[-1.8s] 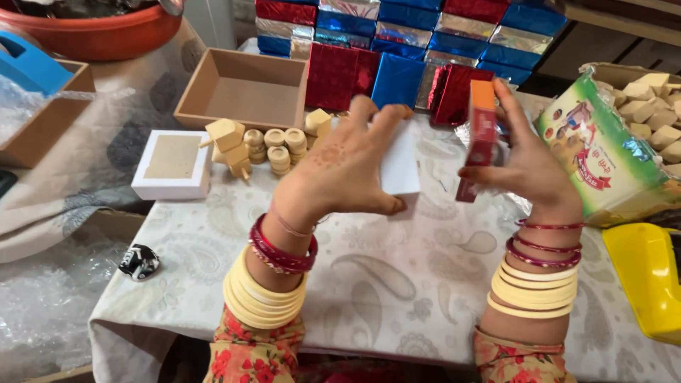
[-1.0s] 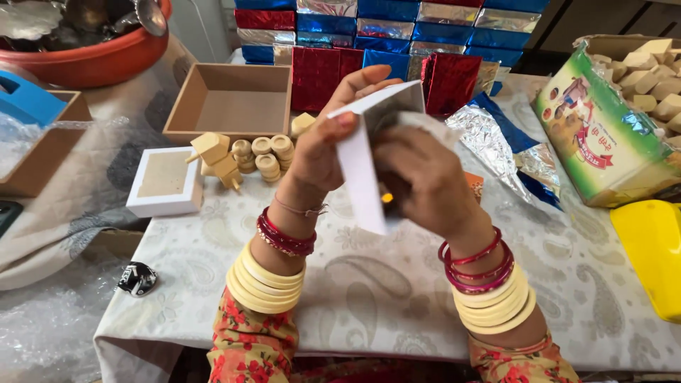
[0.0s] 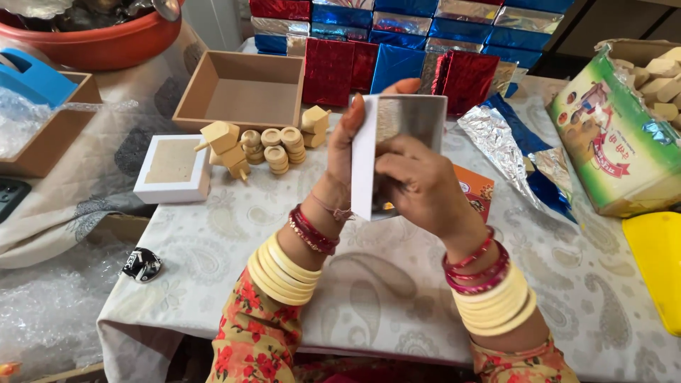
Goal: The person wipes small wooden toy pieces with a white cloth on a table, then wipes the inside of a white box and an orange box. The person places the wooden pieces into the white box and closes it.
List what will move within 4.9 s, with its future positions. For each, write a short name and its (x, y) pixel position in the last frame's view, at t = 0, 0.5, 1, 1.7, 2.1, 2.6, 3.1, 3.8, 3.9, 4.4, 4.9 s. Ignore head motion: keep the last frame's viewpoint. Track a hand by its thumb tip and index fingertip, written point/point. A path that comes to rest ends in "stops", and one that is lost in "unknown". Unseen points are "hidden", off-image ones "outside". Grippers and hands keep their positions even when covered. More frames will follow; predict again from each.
white foil-lined box tray: (396, 151) (398, 158) (392, 148) (411, 158) (388, 152) (411, 170) (421, 147) (385, 140) (412, 154) (382, 131) (426, 118)
white cloth: hidden hidden hidden hidden (405, 117) hidden hidden (488, 131) (469, 110) (477, 119) (485, 129)
left hand: (353, 105)/(410, 81) (397, 111)/(413, 95) (354, 122)/(401, 86) (383, 124)/(427, 91) (346, 104)/(405, 83) (425, 125)/(430, 100) (458, 178)/(432, 108) (361, 162)/(399, 97) (372, 170)/(422, 114) (325, 163)/(370, 88) (353, 79)/(387, 81)
right hand: (382, 190)/(366, 167) (407, 134)/(410, 118) (390, 207)/(379, 194) (407, 165)/(405, 140) (396, 179)/(385, 172) (392, 155)/(403, 125) (389, 173)/(381, 119) (498, 147)/(506, 120) (487, 127)/(491, 99) (408, 132)/(407, 122) (465, 140)/(475, 120)

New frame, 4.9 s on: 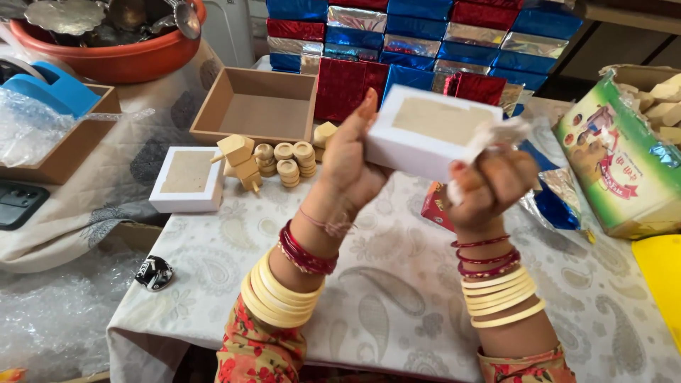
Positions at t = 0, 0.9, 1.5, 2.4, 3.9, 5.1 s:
white foil-lined box tray: (434, 133) (395, 99) (459, 166) (498, 181) (435, 124) (430, 167)
white cloth: (492, 144) (409, 114) (483, 137) (536, 123) (503, 164) (436, 196)
left hand: (365, 96)/(397, 98) (330, 106)/(345, 81) (485, 181)/(458, 159) (477, 223)/(486, 176) (437, 149)/(375, 96) (380, 122)/(427, 119)
right hand: (472, 154)/(482, 135) (402, 159)/(405, 117) (488, 148)/(485, 109) (543, 130)/(506, 127) (509, 150)/(496, 153) (442, 226)/(439, 204)

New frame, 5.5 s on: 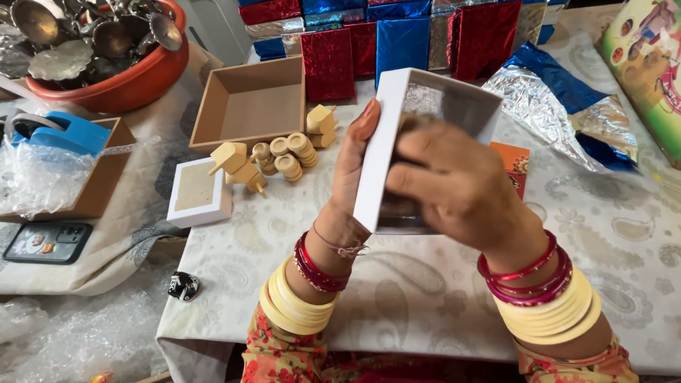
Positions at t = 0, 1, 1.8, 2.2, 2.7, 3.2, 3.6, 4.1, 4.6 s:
white foil-lined box tray: (420, 144) (425, 136) (421, 134) (418, 143) (439, 143) (439, 145) (399, 188) (370, 182) (325, 180)
left hand: (367, 108)/(402, 111) (349, 115)/(375, 98) (369, 109)/(386, 93) (391, 116)/(374, 66) (402, 203)/(400, 98) (400, 176)/(403, 95) (424, 163)/(408, 110) (404, 201)/(403, 140) (417, 164)/(400, 106)
right hand: (402, 171)/(390, 173) (408, 124)/(413, 88) (400, 114)/(407, 102) (377, 152)/(378, 113) (383, 198)/(367, 165) (547, 116)/(555, 88) (590, 123)/(593, 110) (578, 120)/(588, 99) (509, 143)/(528, 111)

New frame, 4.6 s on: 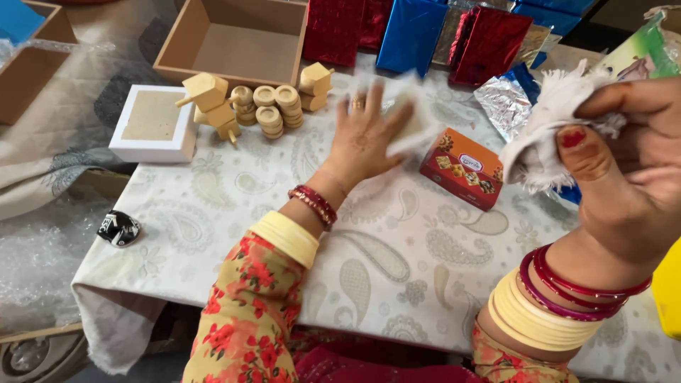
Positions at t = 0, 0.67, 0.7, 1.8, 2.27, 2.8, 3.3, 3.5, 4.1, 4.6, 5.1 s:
orange and red box lid: (463, 168) (463, 168) (463, 168) (463, 202) (469, 198) (490, 121) (391, 110) (425, 153) (387, 130) (352, 108) (387, 142)
white cloth: hidden hidden hidden hidden hidden (535, 79) (395, 142) (503, 83) (475, 86) (377, 194) (449, 142)
left hand: (411, 146)/(415, 79) (410, 134)/(398, 96) (424, 149)/(423, 108) (450, 235)/(456, 180) (430, 233)/(465, 174) (495, 176)/(467, 31) (348, 23)/(422, 15) (431, 87)/(492, 54) (349, 43)/(439, 25) (265, 3)/outside (393, 55)/(429, 41)
right hand: (566, 128)/(585, 102) (607, 112)/(637, 91) (613, 112)/(645, 89) (603, 118)/(633, 115) (581, 120)/(608, 108) (531, 71)/(545, 61) (390, 171)/(376, 164) (461, 110)/(482, 84) (451, 122)/(456, 97) (398, 238)/(374, 232) (477, 157)/(474, 127)

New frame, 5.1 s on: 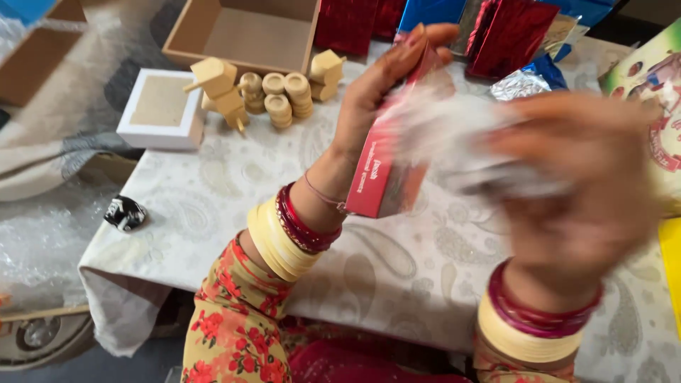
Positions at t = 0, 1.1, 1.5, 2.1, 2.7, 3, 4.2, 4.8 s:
orange and red box lid: (396, 138) (454, 193) (530, 214) (417, 39) (449, 19) (527, 40) (428, 43) (417, 73)
white cloth: (468, 144) (533, 118) (622, 149) (537, 92) (583, 107) (608, 115) hidden (441, 130)
left hand: (408, 46)/(446, 34) (472, 96)/(502, 64) (494, 185)/(534, 45) (385, 59)/(356, 39) outside (448, 50)/outside (357, 38)/(411, 30) (400, 114)/(398, 52)
right hand: (498, 162)/(497, 129) (529, 119)/(553, 106) (533, 132)/(553, 112) (558, 107)/(568, 83) (557, 99)/(529, 61) (543, 114)/(583, 92) (417, 152)/(415, 120) (422, 134)/(429, 94)

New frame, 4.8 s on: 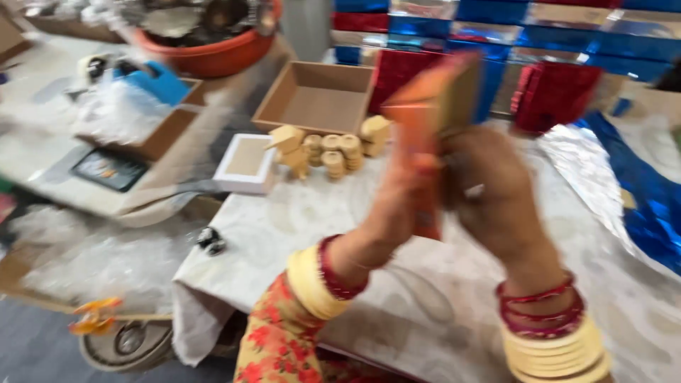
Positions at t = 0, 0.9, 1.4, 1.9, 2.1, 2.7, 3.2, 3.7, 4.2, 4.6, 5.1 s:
white foil-lined box tray: (464, 153) (464, 153) (464, 153) (444, 203) (441, 210) (424, 207) (426, 213) (434, 228) stops
orange and red box lid: (434, 133) (536, 214) (549, 219) stops
white cloth: (460, 176) outside outside (657, 104) (599, 127) (432, 151) (429, 176) (447, 179) (447, 185) (440, 184) (437, 181)
stacked wooden spinning tops: (289, 146) (289, 146) (289, 146) (289, 146) (289, 146) (289, 146) (289, 146) (283, 132) (286, 142) (306, 144) (423, 205)
left hand: (421, 164)/(429, 116) (507, 193)/(508, 183) (520, 188)/(515, 151) (448, 263)/(466, 237) (428, 259)/(442, 227) (444, 244)/(447, 241) (439, 258)/(440, 245) (298, 125)/(290, 121) (295, 161)/(274, 120) (316, 158)/(294, 122) (432, 218)/(417, 183)
right hand: (446, 180)/(444, 148) outside outside (677, 109)/outside (617, 123)/(643, 105) (442, 140)/(430, 138) (430, 164)/(421, 171) (449, 165)/(443, 166) (450, 170)/(445, 170) (446, 171)/(442, 171) (439, 169)/(433, 170)

